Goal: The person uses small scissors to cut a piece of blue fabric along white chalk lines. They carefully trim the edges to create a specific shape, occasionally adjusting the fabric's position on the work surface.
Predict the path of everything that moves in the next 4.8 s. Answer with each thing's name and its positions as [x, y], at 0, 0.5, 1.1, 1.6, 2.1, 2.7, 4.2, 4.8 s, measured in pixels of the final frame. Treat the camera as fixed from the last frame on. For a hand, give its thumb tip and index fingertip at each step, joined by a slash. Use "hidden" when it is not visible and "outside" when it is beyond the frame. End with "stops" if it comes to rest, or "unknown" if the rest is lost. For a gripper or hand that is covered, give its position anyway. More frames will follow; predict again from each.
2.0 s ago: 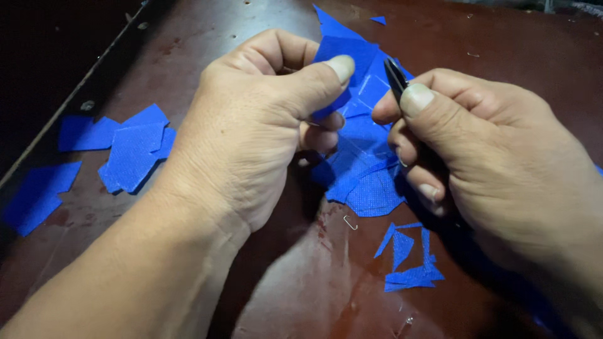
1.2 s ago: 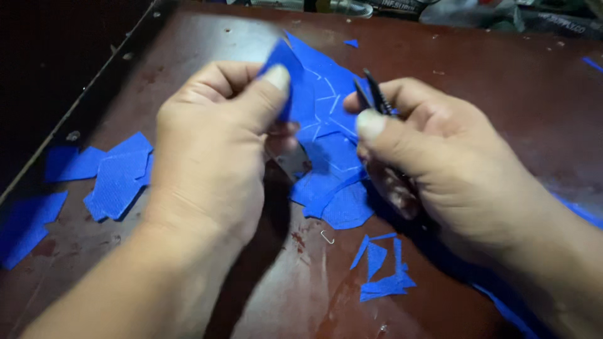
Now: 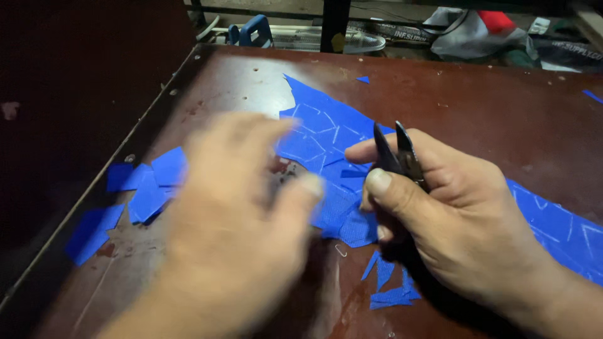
black thread snips: [405, 171] [389, 181] [436, 202] [493, 192] [587, 200] outside [575, 183] [582, 180]
long chalk-marked blue fabric strip: [356, 179] [356, 179] [397, 184] [412, 181] [432, 183] [432, 174] [475, 169] [476, 168]
left hand: [312, 180]/[293, 122] [335, 193]/[344, 214] [308, 142]/[282, 119] [318, 135]/[292, 119] [347, 156]/[330, 128] [365, 151]/[335, 122] [364, 157]/[372, 140] [326, 84]/[339, 103]
right hand: [370, 177]/[351, 159] [363, 194]/[334, 183] [439, 208]/[404, 188] [492, 190]/[460, 168] [581, 198]/[551, 165] outside/[584, 171] [572, 182]/[536, 160] [572, 180]/[541, 156]

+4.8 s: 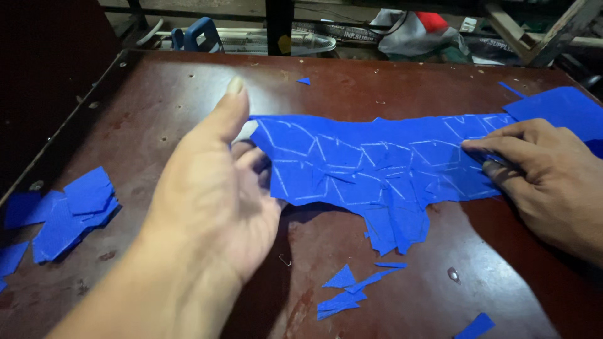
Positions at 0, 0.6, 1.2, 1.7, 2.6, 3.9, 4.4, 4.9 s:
black thread snips: [497, 162] [494, 158] [433, 168] [398, 198] [408, 171] [383, 203] [398, 163] [412, 198]
long chalk-marked blue fabric strip: [405, 160] [396, 154] [368, 156] [350, 150] [357, 143] [336, 142] [331, 141] [359, 194]
left hand: [242, 85]/[265, 105] [294, 141]/[285, 132] [291, 139]/[297, 135] [273, 125]/[275, 117] [318, 161]/[307, 177] [309, 127]/[307, 148] [298, 152]/[303, 151] [305, 166]/[299, 156]
right hand: [490, 162]/[464, 142] [459, 156]/[435, 129] [403, 166]/[387, 144] [381, 152]/[353, 158] [417, 127]/[394, 132] [372, 154]/[341, 171] [372, 115]/[356, 141] [372, 144]/[361, 161]

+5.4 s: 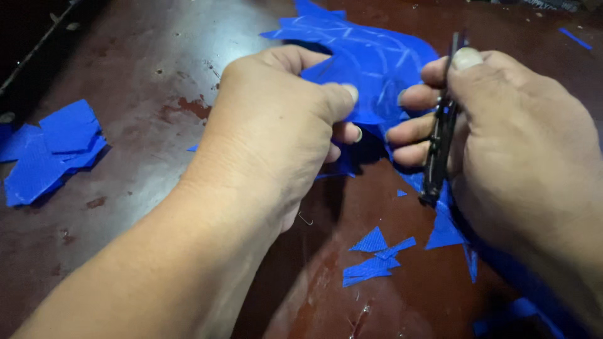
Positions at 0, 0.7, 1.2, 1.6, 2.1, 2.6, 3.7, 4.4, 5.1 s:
black thread snips: [443, 122] [444, 158] [437, 148] [420, 150] [418, 155] [418, 154] [417, 138] [414, 138] [411, 133]
long chalk-marked blue fabric strip: [410, 122] [393, 104] [397, 74] [411, 69] [411, 69] [408, 67] [414, 49] [416, 41] [406, 43]
left hand: [345, 100]/[353, 82] [337, 70]/[340, 58] [348, 78]/[334, 69] [359, 90]/[349, 69] [362, 94]/[343, 73] [355, 70]/[337, 74] [365, 79]/[336, 102] [355, 76]/[329, 94] [369, 89]/[333, 107]
right hand: [461, 55]/[425, 75] [423, 95]/[374, 134] [404, 81]/[363, 137] [399, 99]/[375, 142] [391, 98]/[401, 145] [388, 93]/[397, 152] [385, 77]/[383, 129] [377, 75]/[386, 126] [368, 79]/[379, 129]

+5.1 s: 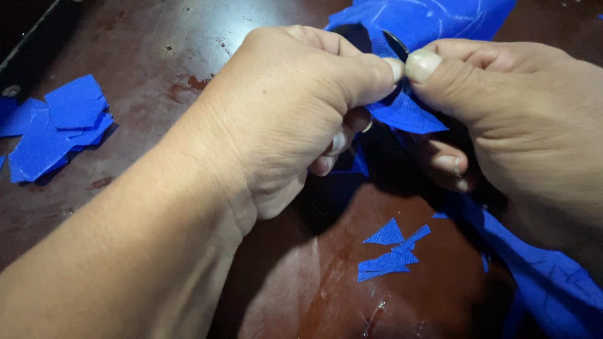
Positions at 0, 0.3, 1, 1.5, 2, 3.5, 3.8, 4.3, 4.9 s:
black thread snips: [445, 121] [451, 114] [447, 101] [448, 97] [449, 94] [421, 87] [434, 81] [424, 92] [411, 121]
long chalk-marked blue fabric strip: [443, 21] [461, 194] [465, 181] [455, 177] [453, 170] [425, 8] stops
blue fabric piece with dark outline: hidden hidden hidden hidden hidden [348, 38] [339, 13] [328, 8] [341, 26]
left hand: [401, 70]/[361, 89] [401, 69]/[366, 88] [387, 90]/[348, 100] [384, 55]/[375, 59] [382, 71]/[353, 98] [345, 52]/[343, 42] [328, 16]/[316, 5] [327, 19]/outside [341, 26]/[328, 2]
right hand: [401, 59]/[408, 115] [412, 49]/[427, 110] [402, 47]/[424, 106] [410, 36]/[437, 93] [401, 30]/[408, 99] [405, 31]/[406, 81] [447, 14]/[397, 45] [429, 33]/[384, 40] [403, 42]/[379, 115]

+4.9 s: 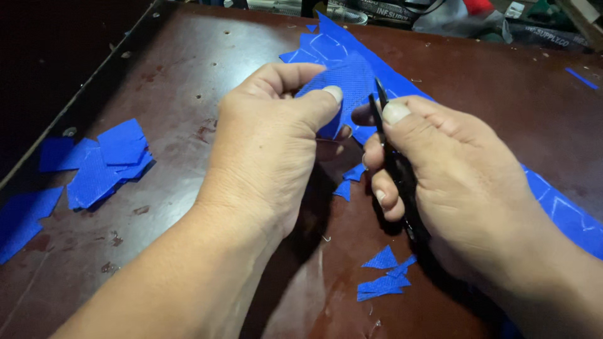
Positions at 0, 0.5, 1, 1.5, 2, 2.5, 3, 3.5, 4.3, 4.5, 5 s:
blue fabric piece with dark outline: [339, 92] [348, 96] [347, 92] [350, 101] [352, 103] [352, 103] [353, 103] [357, 107] [364, 117] [365, 117] [367, 124]
left hand: [339, 93]/[329, 75] [349, 94]/[340, 100] [349, 89]/[345, 101] [355, 98]/[341, 113] [356, 101]/[335, 118] [355, 103]/[333, 118] [355, 101]/[334, 118] [358, 88]/[337, 120] [367, 95]/[347, 127] [370, 96]/[350, 126] [375, 100]/[353, 129]
right hand: [387, 104]/[370, 159] [395, 103]/[365, 126] [389, 107]/[361, 129] [384, 108]/[365, 134] [382, 109]/[371, 138] [381, 109]/[375, 143] [378, 111]/[379, 146] [381, 111]/[388, 150] [384, 107]/[393, 150] [385, 107]/[391, 148] [385, 107]/[391, 143]

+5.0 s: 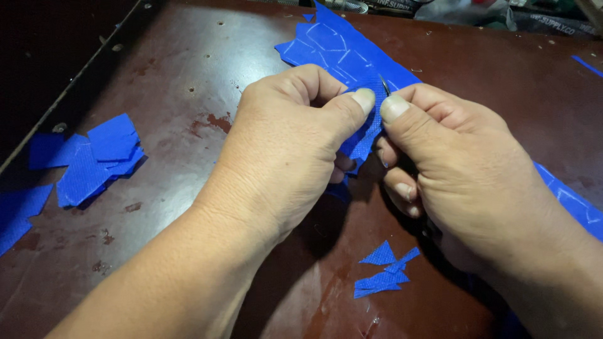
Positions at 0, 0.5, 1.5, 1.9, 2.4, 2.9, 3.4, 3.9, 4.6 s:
black thread snips: [405, 158] [407, 158] [430, 142] [401, 158] stops
blue fabric piece with dark outline: [363, 115] [366, 120] [358, 93] [319, 67] [319, 68] [331, 74] [333, 77] [333, 78] [339, 83]
left hand: [371, 90]/[348, 120] [374, 102]/[355, 127] [356, 98]/[340, 106] [328, 81]/[316, 80] [325, 77]/[309, 81] [338, 90]/[334, 80] [340, 91]/[333, 83] [340, 91]/[332, 83] [348, 95]/[340, 91]
right hand: [382, 97]/[389, 135] [387, 93]/[392, 149] [390, 104]/[404, 107] [389, 95]/[358, 154] [387, 96]/[352, 121] [386, 96]/[356, 123] [382, 96]/[357, 124] [382, 96]/[358, 124] [381, 94]/[377, 150]

